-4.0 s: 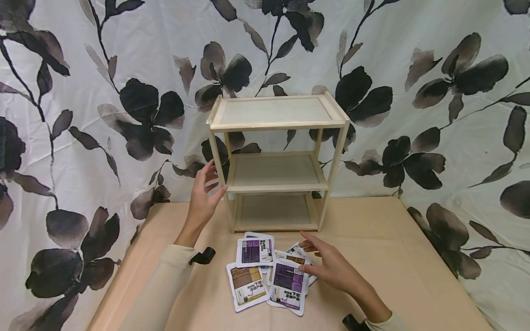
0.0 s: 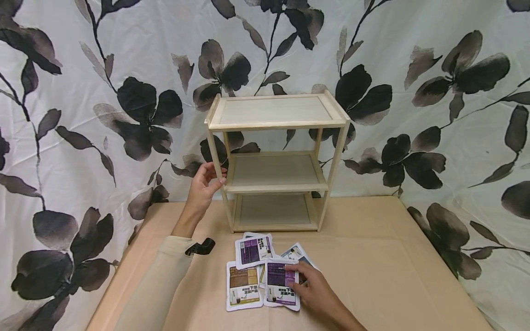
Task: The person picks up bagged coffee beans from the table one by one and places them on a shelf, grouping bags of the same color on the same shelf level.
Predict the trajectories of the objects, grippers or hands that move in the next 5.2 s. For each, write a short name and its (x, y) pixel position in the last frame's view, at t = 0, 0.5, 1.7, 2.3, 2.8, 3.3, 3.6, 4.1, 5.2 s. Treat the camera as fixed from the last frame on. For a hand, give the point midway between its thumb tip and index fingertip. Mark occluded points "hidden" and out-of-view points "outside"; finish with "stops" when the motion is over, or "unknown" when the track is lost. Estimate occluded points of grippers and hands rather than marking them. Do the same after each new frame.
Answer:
purple and white coffee bag: (281, 282) (283, 281) (288, 256) (288, 241) (290, 226) (295, 213) (296, 204) (298, 181) (311, 129)
right hand: (292, 278) (293, 276) (301, 250) (304, 234) (308, 218) (312, 206) (314, 195) (318, 171) (333, 118)

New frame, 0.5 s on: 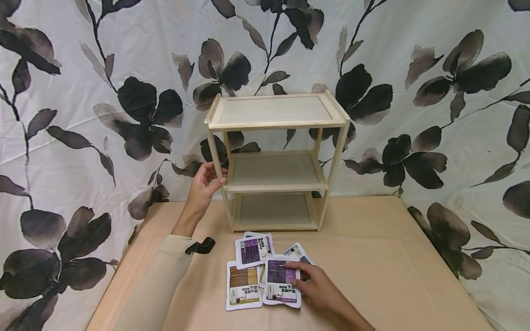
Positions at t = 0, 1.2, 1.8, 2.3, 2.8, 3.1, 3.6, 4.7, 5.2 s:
purple and white coffee bag: (282, 280) (288, 256) (288, 241) (290, 225) (295, 213) (296, 204) (298, 181) (310, 128) (310, 109)
right hand: (293, 276) (301, 250) (304, 234) (307, 218) (312, 206) (314, 195) (318, 171) (333, 118) (334, 99)

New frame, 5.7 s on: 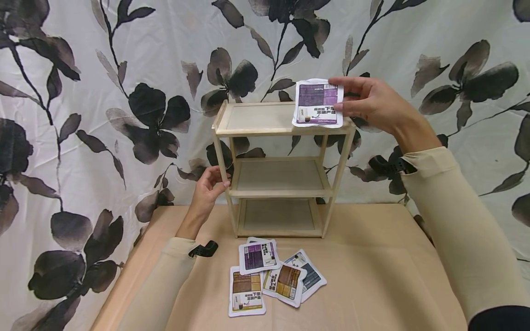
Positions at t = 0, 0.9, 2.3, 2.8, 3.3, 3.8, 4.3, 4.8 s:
right hand: (341, 95) (333, 97) (330, 117) (320, 150) (307, 178) (298, 195) (286, 218) (276, 234)

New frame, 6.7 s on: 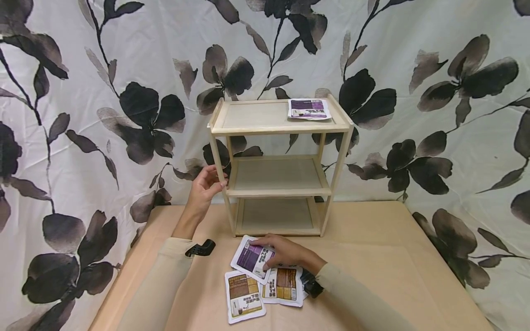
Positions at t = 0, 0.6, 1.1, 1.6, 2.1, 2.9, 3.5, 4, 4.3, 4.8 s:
purple and white coffee bag: (253, 258) (260, 254) (264, 257) (266, 255) (267, 247) (266, 227) (270, 210) (268, 193) (269, 177) (266, 152)
right hand: (263, 257) (269, 253) (276, 254) (277, 252) (281, 245) (284, 226) (290, 207) (290, 192) (292, 176) (287, 151)

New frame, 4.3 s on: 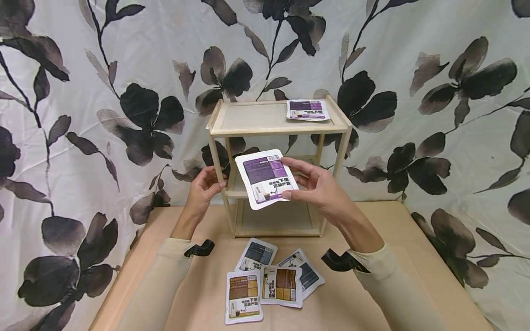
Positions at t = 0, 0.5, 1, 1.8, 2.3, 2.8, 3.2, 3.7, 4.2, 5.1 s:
purple and white coffee bag: (267, 178) (264, 153) (263, 131) (262, 107) (257, 110) (253, 113) stops
right hand: (290, 177) (285, 153) (284, 131) (281, 106) (273, 106) (269, 110) (268, 109) (275, 131) (278, 164) (278, 203)

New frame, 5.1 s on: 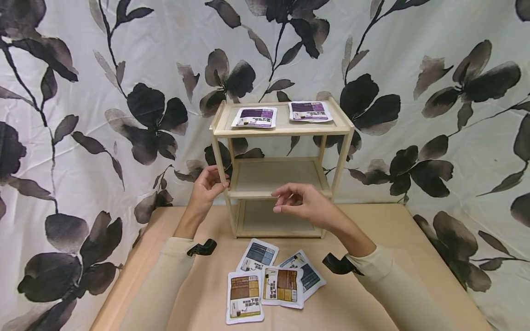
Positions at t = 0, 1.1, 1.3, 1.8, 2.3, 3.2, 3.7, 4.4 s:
right hand: (280, 205) (279, 232) (276, 239) (271, 250) (263, 267) (254, 283) (250, 292) (244, 293)

